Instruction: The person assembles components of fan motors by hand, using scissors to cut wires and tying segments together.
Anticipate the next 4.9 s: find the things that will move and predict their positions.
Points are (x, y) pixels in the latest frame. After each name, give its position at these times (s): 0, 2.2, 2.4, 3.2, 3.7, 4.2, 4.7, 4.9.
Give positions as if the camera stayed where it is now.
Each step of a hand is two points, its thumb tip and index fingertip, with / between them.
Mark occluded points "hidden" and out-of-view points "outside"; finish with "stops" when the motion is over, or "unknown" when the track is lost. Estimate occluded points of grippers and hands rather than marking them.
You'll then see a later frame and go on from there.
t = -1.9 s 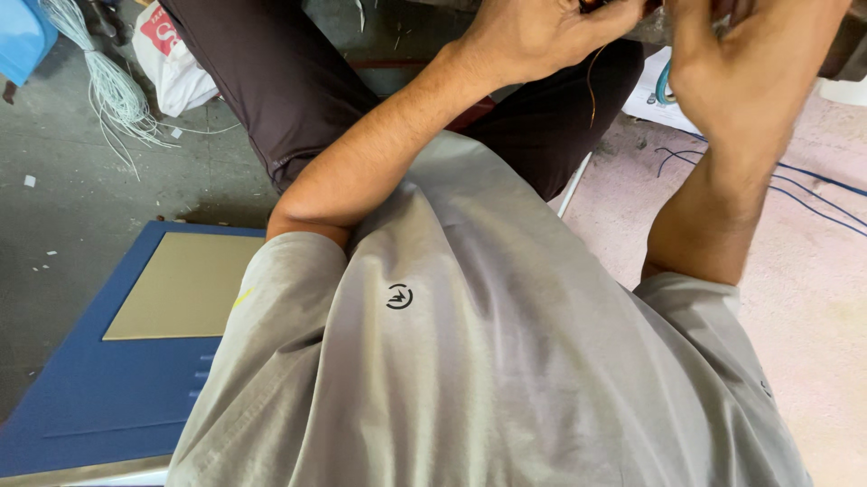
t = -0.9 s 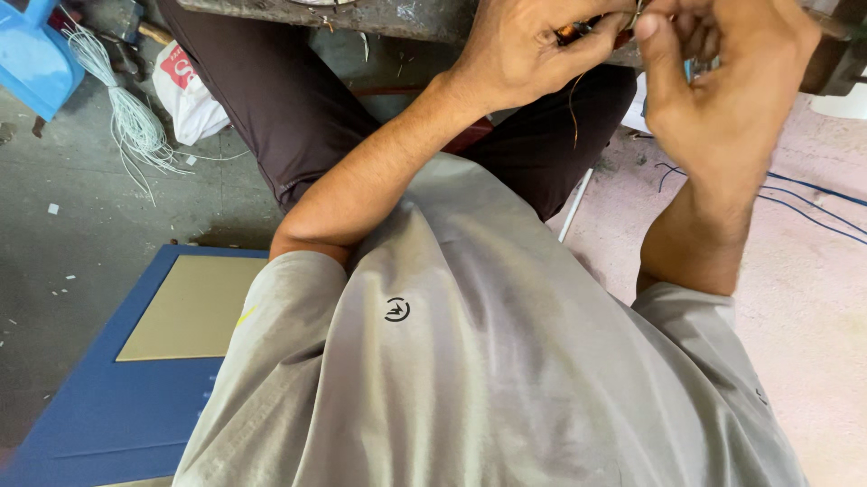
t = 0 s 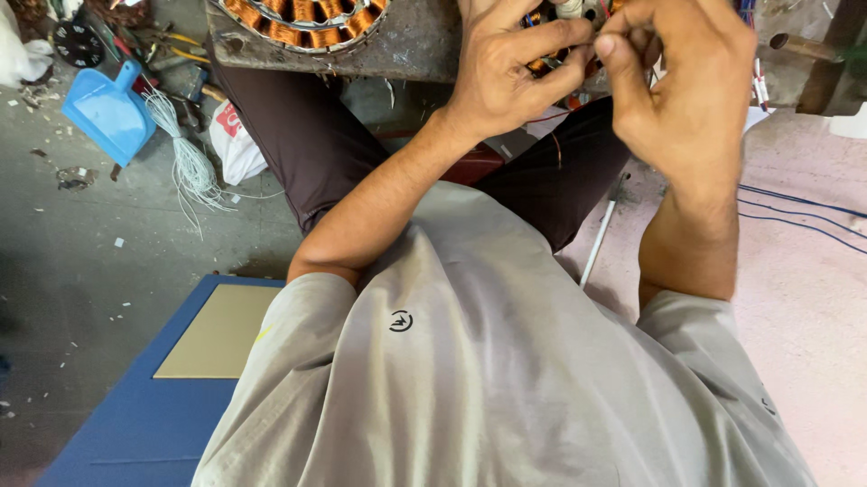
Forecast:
copper-wound fan stator with lead wires: (576, 24) hidden hidden (569, 33) outside outside (570, 3) (570, 3)
blue-handled scissors: hidden (607, 176) (604, 176) (654, 77) (642, 162) stops
right hand: (623, 49)/(625, 50) (659, 218)/(594, 222) (657, 216)/(595, 223) (639, 114)/(659, 95) (617, 67)/(603, 60) (602, 58)/(617, 47) (608, 48)/(615, 38) (594, 46)/(612, 49)

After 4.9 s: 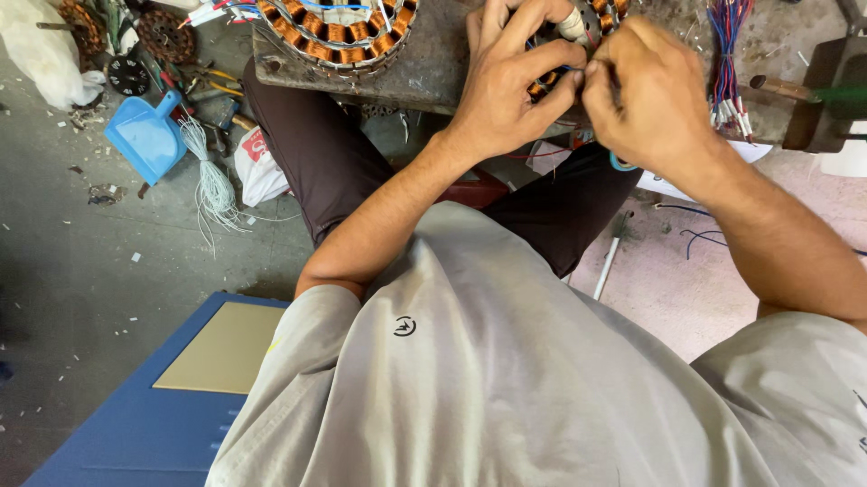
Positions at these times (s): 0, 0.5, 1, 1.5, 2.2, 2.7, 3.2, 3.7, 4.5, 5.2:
copper-wound fan stator with lead wires: (566, 30) (566, 35) (571, 31) (579, 35) (579, 35) (593, 43) (591, 30) (579, 40) (599, 31) (583, 35)
left hand: (575, 79)/(576, 61) (577, 80)/(577, 60) (579, 84)/(582, 65) (517, 37)/(519, 6) outside outside outside outside outside/(505, 8) outside/(507, 1)
right hand: (588, 65)/(604, 67) (607, 74)/(604, 70) (599, 69)/(608, 72) (647, 84)/(671, 45) unknown

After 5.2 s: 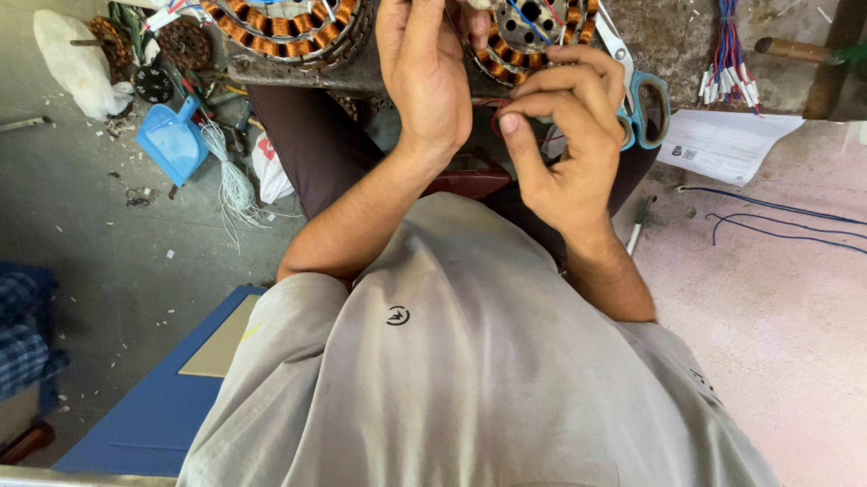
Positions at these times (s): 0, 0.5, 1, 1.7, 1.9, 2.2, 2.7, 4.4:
copper-wound fan stator with lead wires: (531, 22) (525, 44) (518, 67) (517, 69) (517, 66) (523, 68) (540, 65) (551, 72)
right hand: (495, 116)/(509, 109) (491, 117)/(510, 95) (576, 67)/(578, 63) (516, 92)/(537, 89) (538, 79)/(558, 78) (536, 84)/(557, 86) (534, 95)/(552, 97) (629, 69)/(641, 32)

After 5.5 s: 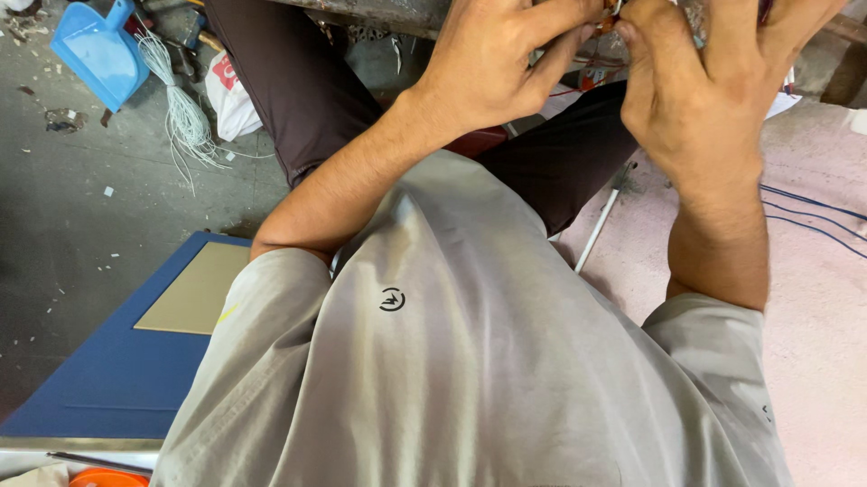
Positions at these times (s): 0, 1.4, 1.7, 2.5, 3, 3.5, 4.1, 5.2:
copper-wound fan stator with lead wires: (599, 11) (579, 9) (575, 10) (576, 8) (574, 8) (571, 7) (567, 7) outside
left hand: (581, 25)/(601, 4) (570, 40)/(585, 14) (571, 37)/(586, 14) (567, 44)/(586, 19) (568, 43)/(583, 20) (564, 49)/(580, 19) (565, 46)/(579, 18) (571, 44)/(578, 13)
right hand: (647, 41)/(642, 31) (606, 55)/(604, 47) (622, 63)/(602, 46) (622, 60)/(625, 36) (611, 65)/(614, 61) (604, 66)/(610, 66) (620, 49)/(619, 41) (604, 63)/(607, 62)

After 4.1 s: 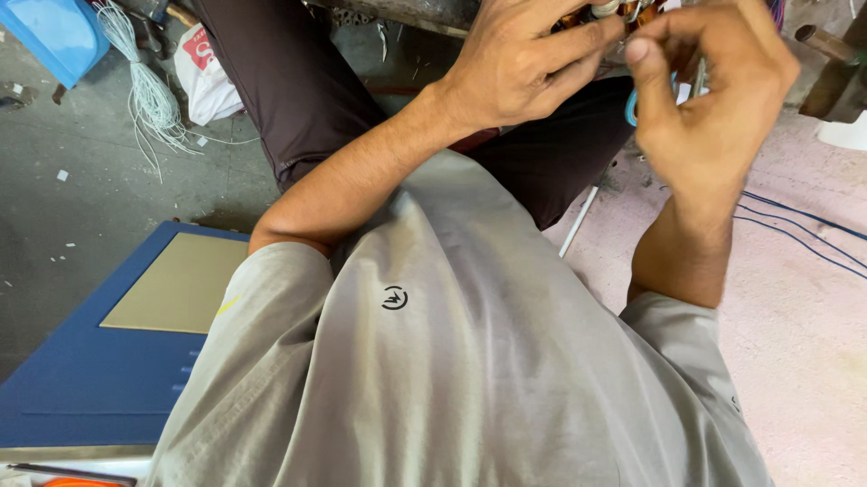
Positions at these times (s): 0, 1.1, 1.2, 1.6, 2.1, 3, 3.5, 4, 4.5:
copper-wound fan stator with lead wires: (604, 11) outside outside outside outside stops
left hand: (596, 50)/(617, 23) (602, 48)/(617, 18) (590, 49)/(618, 15) (595, 46)/(617, 18) (600, 45)/(622, 20) (605, 45)/(621, 19) (606, 47)/(625, 21) (615, 49)/(629, 22) (615, 46)/(627, 23)
right hand: (650, 58)/(653, 50) (632, 70)/(638, 70) (643, 66)/(646, 62) (642, 63)/(649, 60) (660, 53)/(663, 45) (638, 61)/(647, 61) (656, 53)/(661, 45) (654, 45)/(662, 41) (637, 55)/(647, 58)

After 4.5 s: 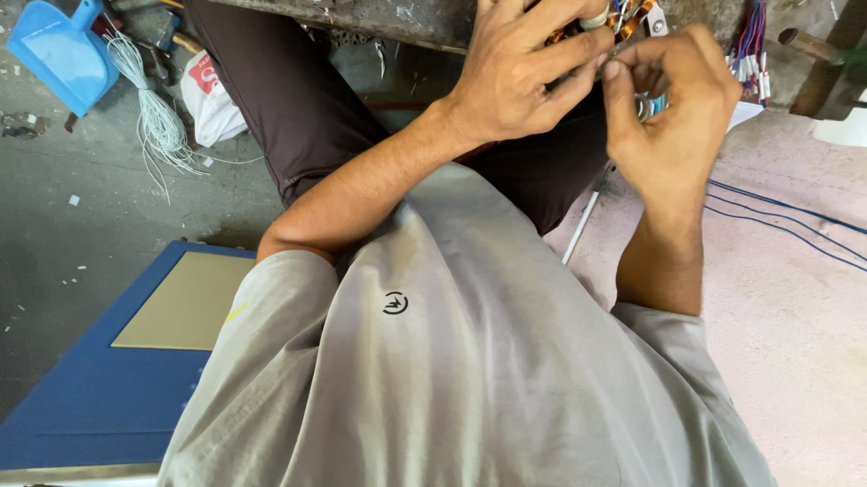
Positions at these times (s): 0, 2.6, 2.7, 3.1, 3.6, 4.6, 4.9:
copper-wound fan stator with lead wires: (596, 16) hidden (596, 52) (632, 13) outside outside outside
blue-handled scissors: (657, 35) (597, 193) (597, 192) (702, 71) (723, 21) stops
right hand: (618, 68)/(627, 70) (636, 264)/(580, 252) (637, 264)/(584, 248) (669, 124)/(719, 110) (662, 75)/(646, 67) (640, 69)/(647, 63) (631, 59)/(644, 47)

